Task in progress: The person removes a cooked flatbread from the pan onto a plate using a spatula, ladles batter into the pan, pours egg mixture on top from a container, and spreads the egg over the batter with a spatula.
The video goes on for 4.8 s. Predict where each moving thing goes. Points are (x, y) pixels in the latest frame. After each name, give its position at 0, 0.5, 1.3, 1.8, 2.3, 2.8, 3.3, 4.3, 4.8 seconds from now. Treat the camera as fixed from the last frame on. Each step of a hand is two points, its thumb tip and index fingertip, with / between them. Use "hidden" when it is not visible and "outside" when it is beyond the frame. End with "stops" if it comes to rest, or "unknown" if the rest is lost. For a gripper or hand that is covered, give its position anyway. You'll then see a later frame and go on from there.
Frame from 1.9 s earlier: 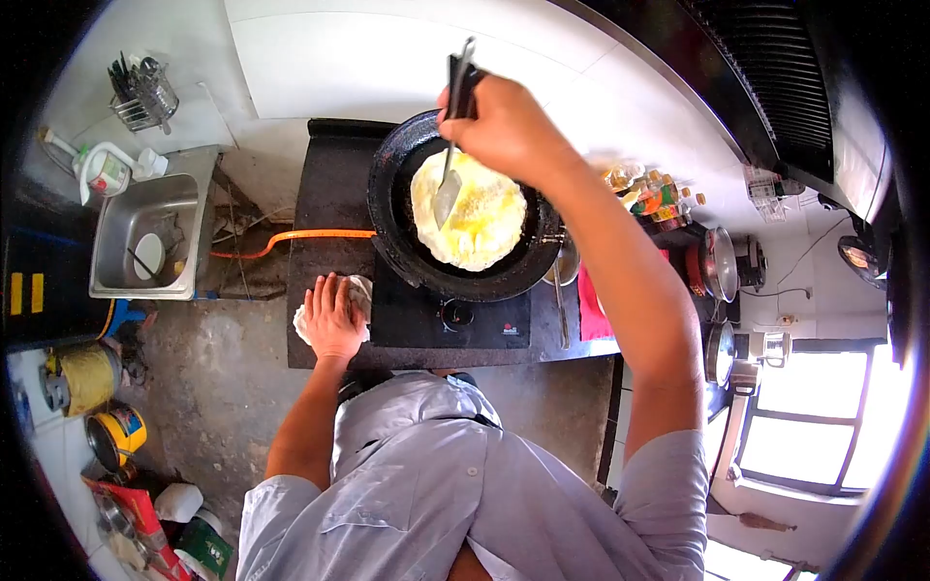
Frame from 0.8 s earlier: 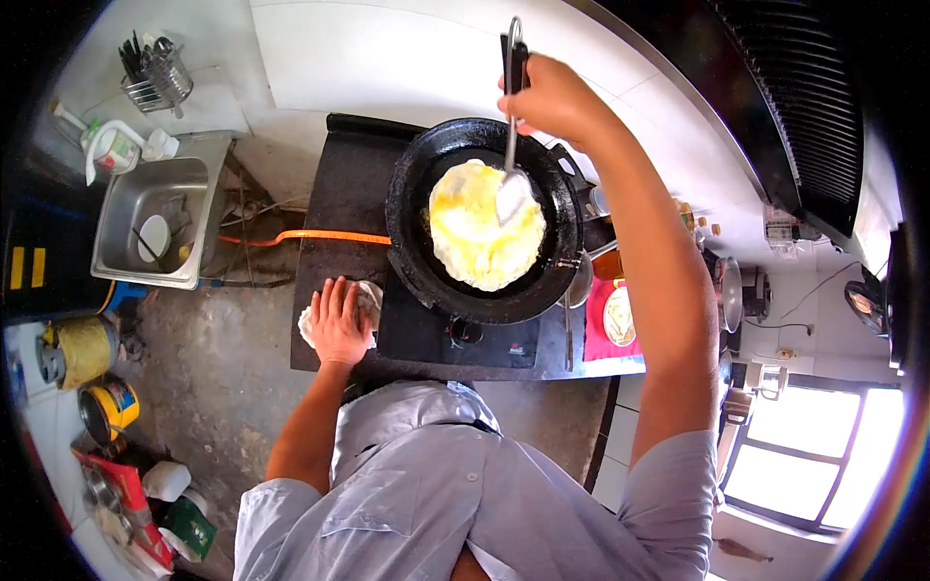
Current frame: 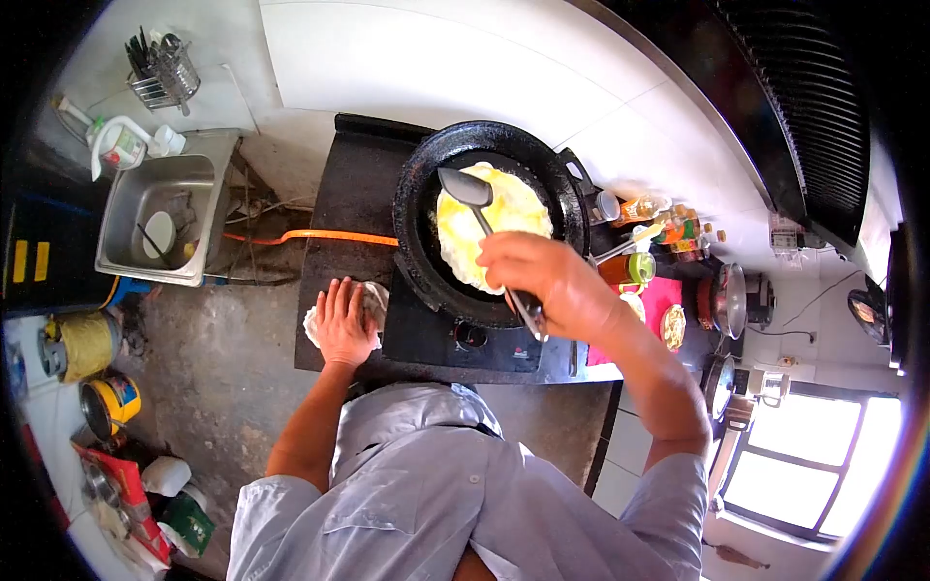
metal spatula with black handle: (487, 229) (508, 310) (531, 292) (583, 335) (570, 333) (549, 259) (580, 303) (576, 369) (621, 406)
left hand: (366, 313)/(358, 284) (368, 314)/(361, 285) (359, 335)/(348, 306) (361, 332)/(348, 307) (362, 336)/(350, 307) (364, 338)/(351, 307) (362, 348)/(351, 305) (373, 332)/(352, 312) (382, 337)/(370, 319)
right hand: (519, 293)/(502, 279) (532, 392)/(534, 383) (552, 349)/(547, 346) (607, 396)/(606, 389) (599, 395)/(598, 388) (566, 316)/(563, 314) (578, 366)/(577, 356) (546, 448)/(559, 434) (598, 448)/(601, 452)

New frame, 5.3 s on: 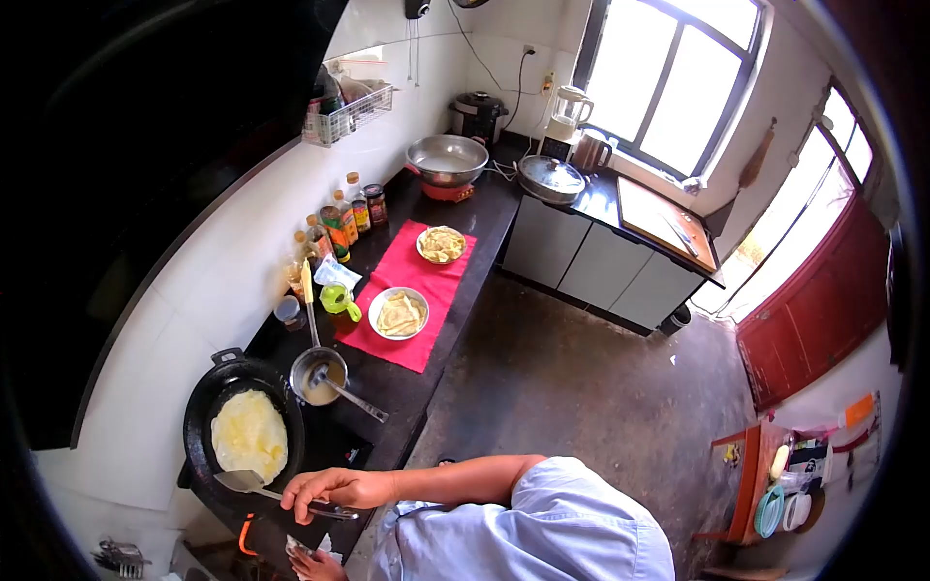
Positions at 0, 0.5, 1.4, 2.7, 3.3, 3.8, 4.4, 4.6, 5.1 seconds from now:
metal spatula with black handle: (273, 495) (293, 467) (282, 463) (260, 461) (244, 459) (248, 461) (274, 433) (348, 360) (552, 291)
pair of black chopsticks: hidden hidden hidden hidden hidden hidden (122, 536) (214, 430) (426, 240)
left hand: (308, 551)/(296, 549) (321, 547)/(297, 548) (331, 545)/(302, 551) unknown
right hand: (319, 504)/(310, 521) (335, 501)/(324, 496) (350, 484)/(317, 467) (312, 497)/(290, 471) (298, 496)/(276, 468) (299, 494)/(276, 467) (324, 478)/(303, 447) (399, 410)/(379, 379) (560, 326)/(558, 310)

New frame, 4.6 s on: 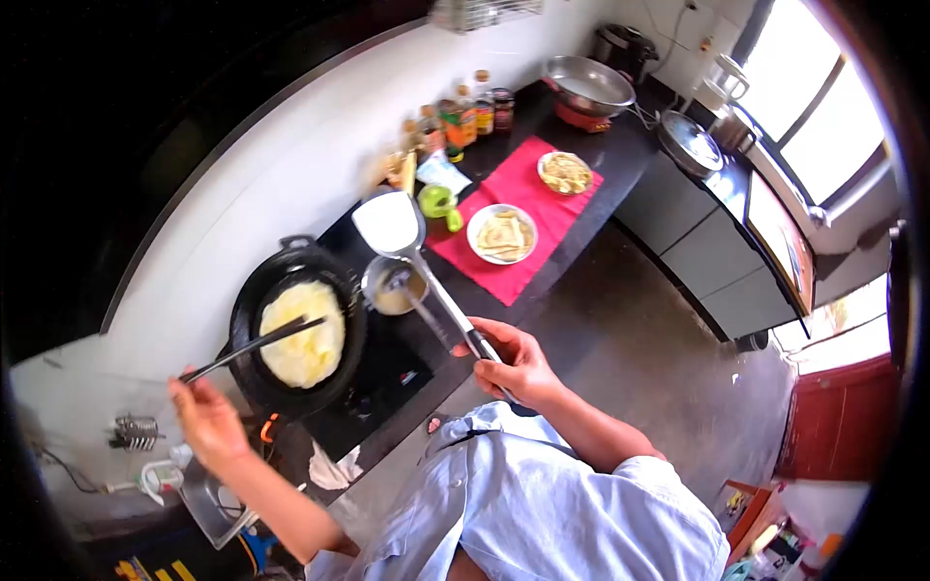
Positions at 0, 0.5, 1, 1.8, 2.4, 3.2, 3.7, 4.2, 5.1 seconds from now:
metal spatula with black handle: (437, 290) (675, 273) (638, 263) (556, 243) (361, 328) (347, 335) (336, 301) (336, 282) (357, 365)
pair of black chopsticks: (253, 346) (552, 166) (568, 172) stops
left hand: (174, 390)/(175, 374) (498, 175)/(499, 174) (528, 174)/(528, 177) (525, 343)/(526, 341) (330, 468)/(321, 467) (325, 455)/(307, 449) (324, 455)/(308, 449) (324, 456)/(308, 450) (333, 446)/(310, 447)
right hand: (481, 367)/(468, 322) (671, 317)/(673, 296) unknown

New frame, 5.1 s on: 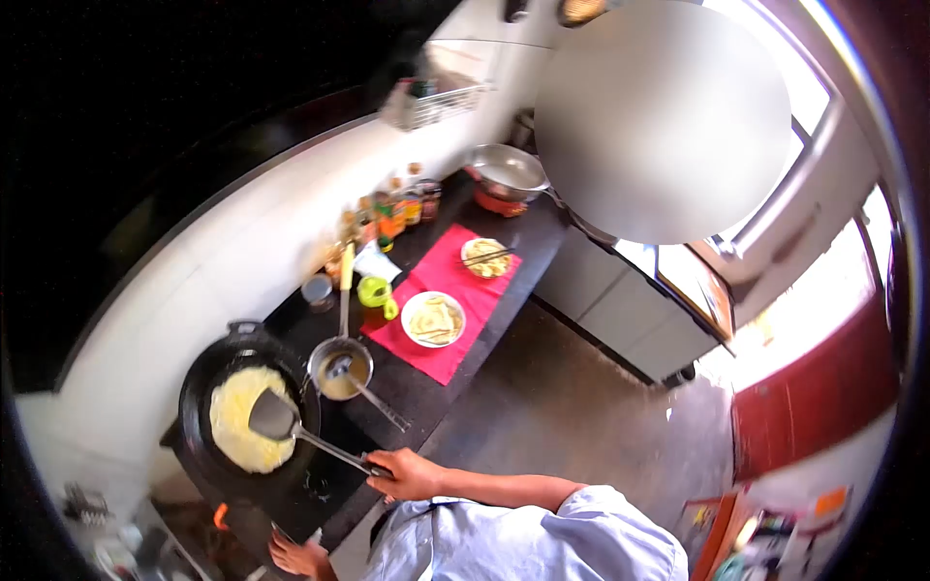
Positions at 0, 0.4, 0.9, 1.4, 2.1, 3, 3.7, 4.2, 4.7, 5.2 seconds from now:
metal spatula with black handle: (323, 444) (332, 459) (359, 458) (394, 442) (420, 412) (437, 358) (413, 361) stops
left hand: (295, 529)/(272, 531) (299, 526)/(277, 523) (299, 526)/(277, 522) (308, 514)/(286, 509) (297, 531)/(277, 528) (284, 528)/(263, 528) (280, 531)/(263, 534) (278, 532)/(263, 532) (292, 524)/(262, 530) (300, 522)/(260, 530)
right hand: (369, 480)/(363, 464) (378, 508)/(373, 486) (411, 508)/(401, 485) (442, 499)/(430, 475) (446, 468)/(436, 454) (434, 390)/(438, 385) (410, 400)/(419, 391) (410, 416)/(417, 417) (411, 406)/(421, 413) (412, 406)/(420, 415)

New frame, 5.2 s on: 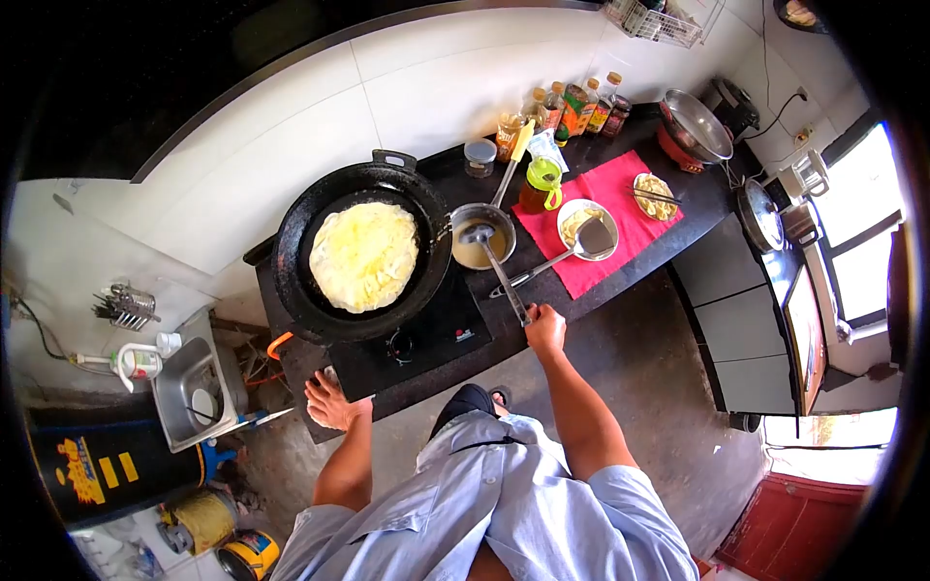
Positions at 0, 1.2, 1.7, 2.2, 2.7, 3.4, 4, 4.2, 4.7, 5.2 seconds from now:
steel ladle: (498, 272) (500, 272) (500, 274) (496, 246) (490, 262) (515, 239) (513, 250) (524, 241) (502, 223) (509, 254)
right hand: (532, 306)/(535, 318) (533, 304)/(536, 317) (536, 297)/(532, 307) (518, 294)/(518, 270) (510, 276)/(509, 282) (543, 271)/(537, 253) (559, 270)/(538, 253) (568, 253)/(549, 238) (546, 235)/(528, 223) (542, 262)/(539, 265)

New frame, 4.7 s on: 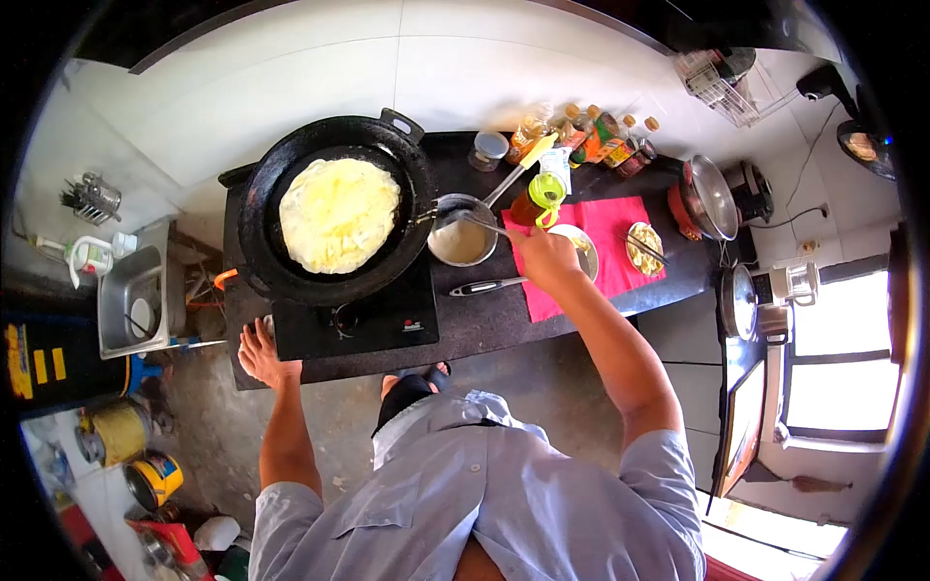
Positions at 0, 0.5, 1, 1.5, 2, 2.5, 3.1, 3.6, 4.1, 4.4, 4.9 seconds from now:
metal spatula with black handle: (517, 280) (517, 280) (517, 280) (517, 280) (517, 280) (517, 280) (517, 280) (526, 277) (528, 304) (519, 301) (527, 301)
steel ladle: (488, 227) (485, 260) (497, 251) (494, 253) (480, 263) (502, 254) (448, 268) stops
right hand: (530, 254)/(515, 236) (515, 279)/(511, 281) (517, 291)/(514, 279) (507, 288)/(510, 279) (503, 294)/(498, 296) (519, 307)/(522, 284) (475, 280)/(464, 292) (482, 278)/(487, 292) (492, 316)/(494, 325) (485, 320)/(486, 328) (489, 318)/(488, 329)

